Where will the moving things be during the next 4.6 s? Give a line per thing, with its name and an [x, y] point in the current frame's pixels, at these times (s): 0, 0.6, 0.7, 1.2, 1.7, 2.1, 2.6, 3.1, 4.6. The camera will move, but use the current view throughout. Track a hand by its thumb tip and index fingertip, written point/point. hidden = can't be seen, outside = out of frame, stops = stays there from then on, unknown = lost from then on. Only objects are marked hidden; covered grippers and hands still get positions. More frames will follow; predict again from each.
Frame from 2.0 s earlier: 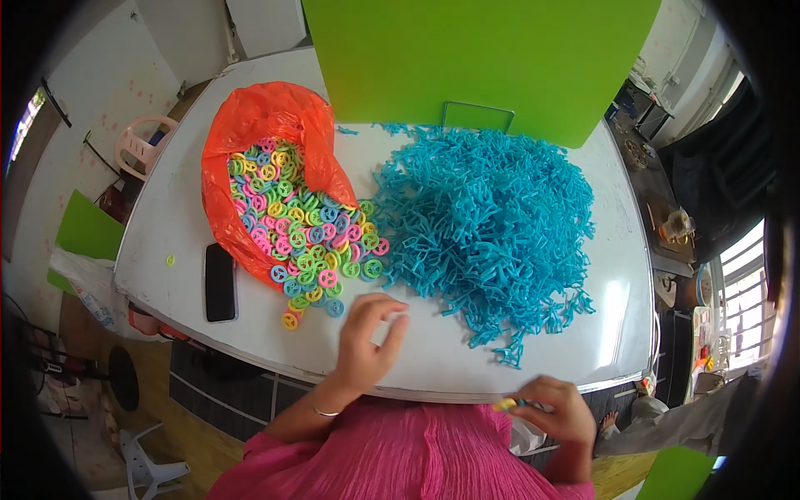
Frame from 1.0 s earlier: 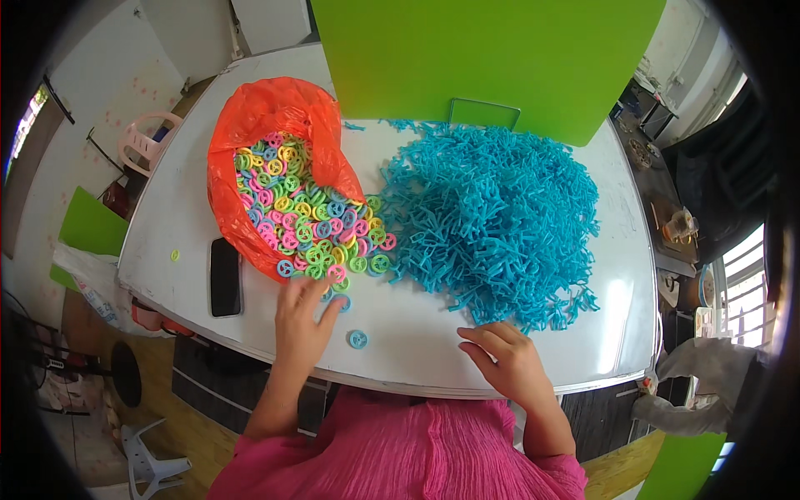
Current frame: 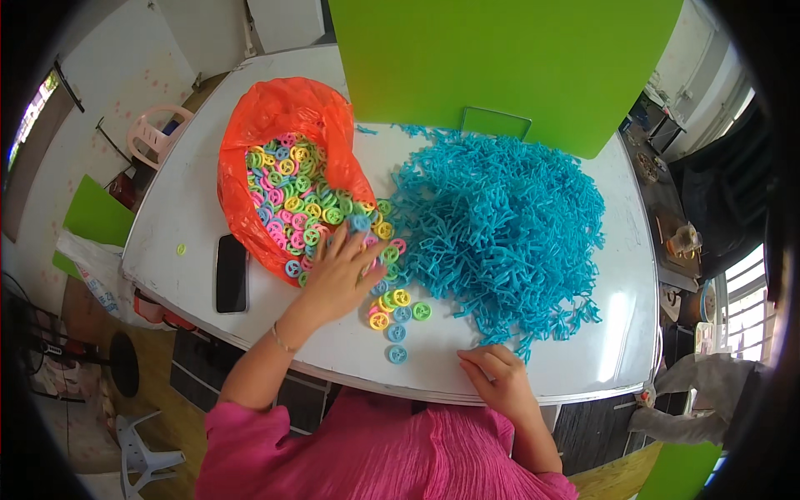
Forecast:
teal plastic toy frame: hidden hidden [467, 307] [484, 335] [465, 340] [467, 338] [459, 349] [458, 349] [482, 349]
light blue plastic wheel: [396, 332] [396, 332] [396, 332] [396, 332] [438, 329] [452, 335] [449, 341] [446, 344] [485, 371]
light blue plastic wheel: [401, 314] [401, 314] [401, 314] [401, 314] [401, 314] [401, 314] [401, 314] [401, 314] [425, 319]
left hand: [382, 276]/[383, 239] [373, 318]/[370, 292] [355, 323]/[356, 309] [397, 346]/[396, 331] [431, 329]/[430, 318] [442, 336]/[440, 330] [439, 338]/[439, 335] [435, 340]/[436, 337] [420, 326]/[419, 311]
right hand: [469, 365]/[466, 357] [476, 320]/[467, 306] [474, 321]/[467, 307] [492, 344]/[495, 325] [457, 350]/[463, 325] [461, 345]/[464, 332] [445, 356]/[451, 337] [443, 357]/[448, 334] [490, 341]/[484, 333]

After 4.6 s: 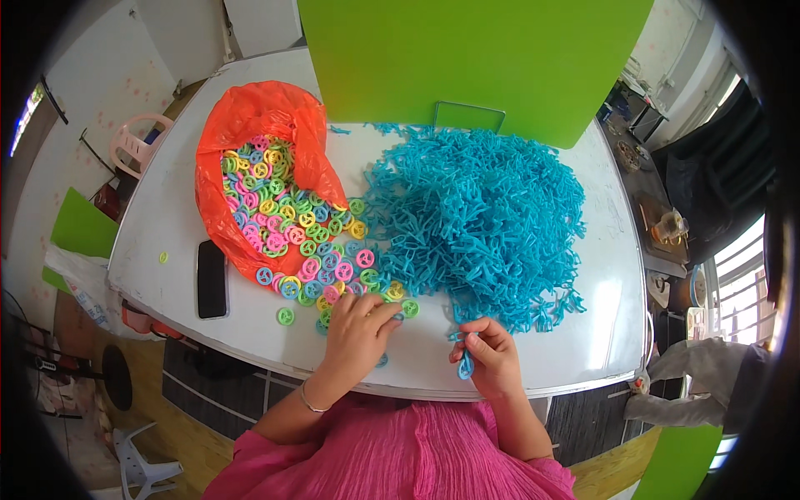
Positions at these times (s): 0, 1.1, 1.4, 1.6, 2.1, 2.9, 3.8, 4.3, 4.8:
teal plastic toy frame: [462, 345] [437, 345] [436, 350] [431, 348] [429, 351] [435, 342] [516, 400] hidden hidden
light blue plastic wheel: [465, 367] [428, 363] [433, 371] [426, 365] [426, 370] hidden hidden hidden hidden
light blue plastic wheel: [399, 316] [432, 336] [431, 337] [429, 335] [425, 336] [424, 341] [502, 402] hidden hidden
left hand: [399, 324]/[397, 309] [419, 341]/[420, 330] [419, 343]/[421, 332] [417, 339]/[421, 328] [414, 336]/[421, 327] [417, 347]/[420, 325] [352, 314]/[339, 286] [327, 299]/[319, 279] [379, 309]/[381, 294]
right hand: [470, 337]/[464, 328] [447, 340]/[443, 329] [440, 343]/[435, 331] [432, 348]/[432, 333] [430, 346]/[430, 330] [431, 350]/[440, 331] [515, 407]/[518, 393] [487, 400]/[480, 380] [447, 300]/[430, 279]

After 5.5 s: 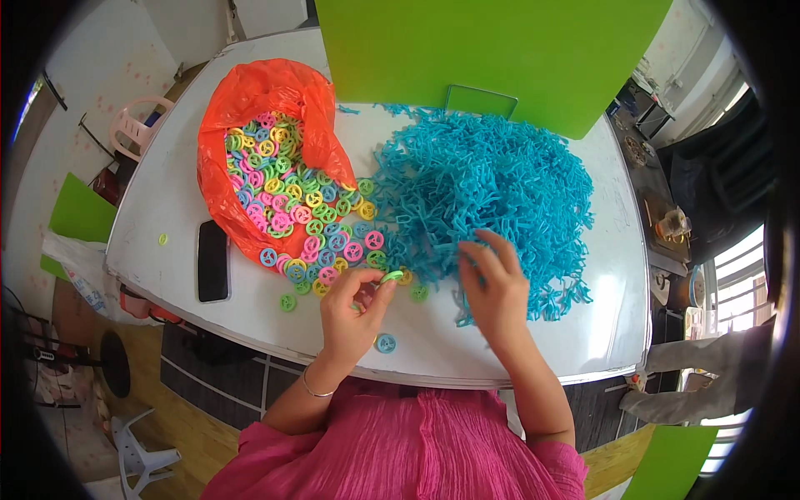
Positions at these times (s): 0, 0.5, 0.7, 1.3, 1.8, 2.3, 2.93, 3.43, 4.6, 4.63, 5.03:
teal plastic toy frame: [465, 254] [456, 285] [444, 295] [432, 319] [438, 312] [431, 321] [429, 321] [435, 369] [463, 333] [463, 333] [472, 332]
green plastic wheel: [392, 276] [414, 284] [411, 284] [425, 305] [430, 309] [422, 315] [422, 309] [435, 351] [453, 354] [456, 355] [479, 357]
left hand: [389, 284]/[381, 278] [408, 285]/[413, 283] [404, 285]/[410, 286] [414, 297]/[416, 307] [425, 300]/[418, 310] [417, 301]/[411, 312] [413, 296]/[412, 304] [431, 323]/[431, 329] [435, 309]/[428, 287] [435, 308]/[427, 286] [425, 304]/[416, 289]
right hand: [463, 265]/[462, 246] [455, 288]/[463, 280] [442, 302]/[444, 283] [428, 317]/[422, 303] [439, 320]/[436, 305] [417, 333]/[417, 312] [416, 335]/[430, 289] [441, 381]/[435, 372] [470, 324]/[466, 318] [471, 323]/[467, 318] [476, 314]/[469, 319]

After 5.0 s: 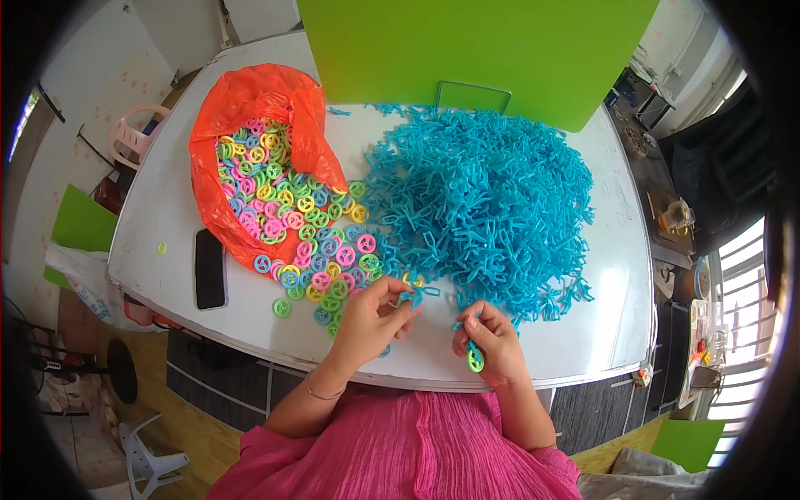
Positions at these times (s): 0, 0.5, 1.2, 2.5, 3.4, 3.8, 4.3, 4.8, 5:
teal plastic toy frame: [468, 335] [440, 343] [444, 345] [454, 345] hidden hidden hidden hidden hidden
green plastic wheel: [475, 360] [444, 368] [448, 366] [460, 364] hidden hidden hidden hidden hidden
green plastic wheel: [405, 300] [427, 317] [434, 336] [437, 333] hidden hidden hidden hidden hidden
light blue plastic wheel: [384, 350] [384, 350] [384, 350] [384, 350] [384, 350] [378, 345] [421, 307] [418, 307] [416, 317]
teal plastic toy frame: hidden hidden hidden hidden hidden hidden [497, 306] [431, 325] [425, 330]
left hand: [419, 307]/[411, 292] [421, 296]/[443, 299] [428, 311]/[453, 312] [417, 322]/[437, 305] [378, 349]/[382, 326] [384, 356]/[382, 335] [418, 300]/[418, 306] [406, 286]/[408, 309] [409, 297]/[408, 318]
right hand: [471, 317]/[464, 321] [439, 326]/[441, 325] [443, 332]/[448, 328] [444, 315]/[442, 316] [537, 413]/[535, 403] [497, 358]/[498, 341] [491, 311]/[496, 297] [430, 322]/[428, 309] [420, 329]/[420, 315]

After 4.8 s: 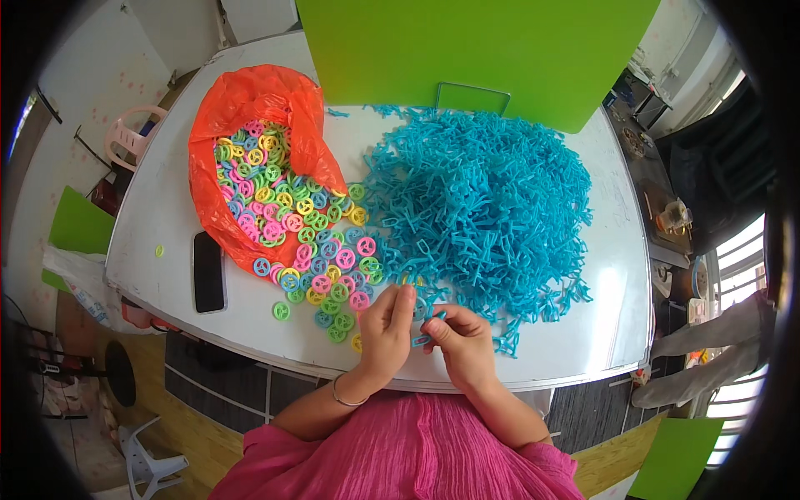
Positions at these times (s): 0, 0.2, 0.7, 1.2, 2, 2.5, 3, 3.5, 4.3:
light blue plastic wheel: [419, 310] [417, 321] [423, 317] [427, 318] [404, 325] [405, 327] [405, 328] [396, 316] [369, 305]
teal plastic toy frame: [431, 327] [426, 333] [431, 335] [436, 326] [418, 331] [417, 333] [418, 334] [408, 329] [376, 331]
left hand: [406, 289]/[408, 312] [409, 300]/[409, 321] [413, 297]/[414, 317] [413, 319]/[418, 325] [394, 323]/[395, 334] [397, 327]/[394, 331] [394, 331]/[395, 329] [353, 313]/[364, 302] [360, 301]/[371, 304]
right hand: [431, 325]/[429, 311] [421, 332]/[421, 318] [422, 339]/[429, 324] [431, 331]/[434, 310] [413, 335]/[409, 315] [410, 339]/[411, 319] [410, 344]/[410, 317] [405, 332]/[405, 300] [417, 347]/[399, 330]

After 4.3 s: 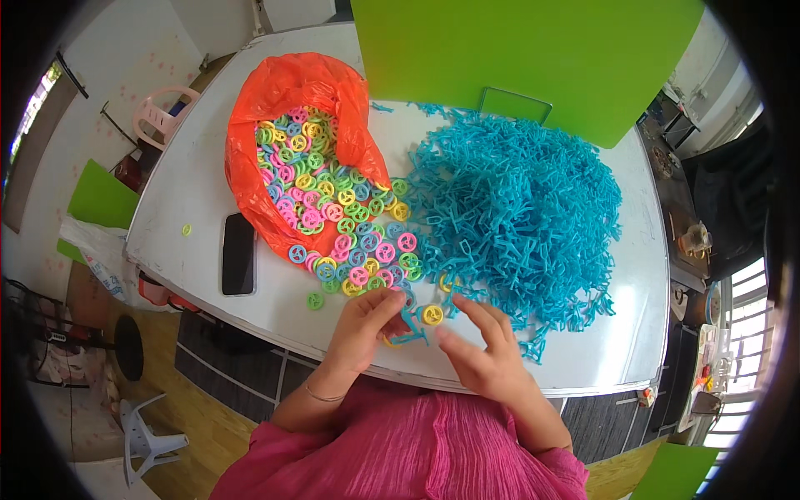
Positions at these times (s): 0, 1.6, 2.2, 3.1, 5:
light blue plastic wheel: [406, 300] [437, 340] [437, 332] [438, 327] hidden
teal plastic toy frame: [411, 326] [449, 327] [447, 324] [447, 320] hidden
left hand: [399, 296]/[408, 299] [441, 309]/[439, 310] [430, 311]/[429, 313] [423, 312]/[423, 305] unknown
right hand: [451, 345]/[437, 327] [458, 322]/[461, 303] [452, 328]/[456, 307] [451, 324]/[455, 305] [498, 324]/[499, 311]

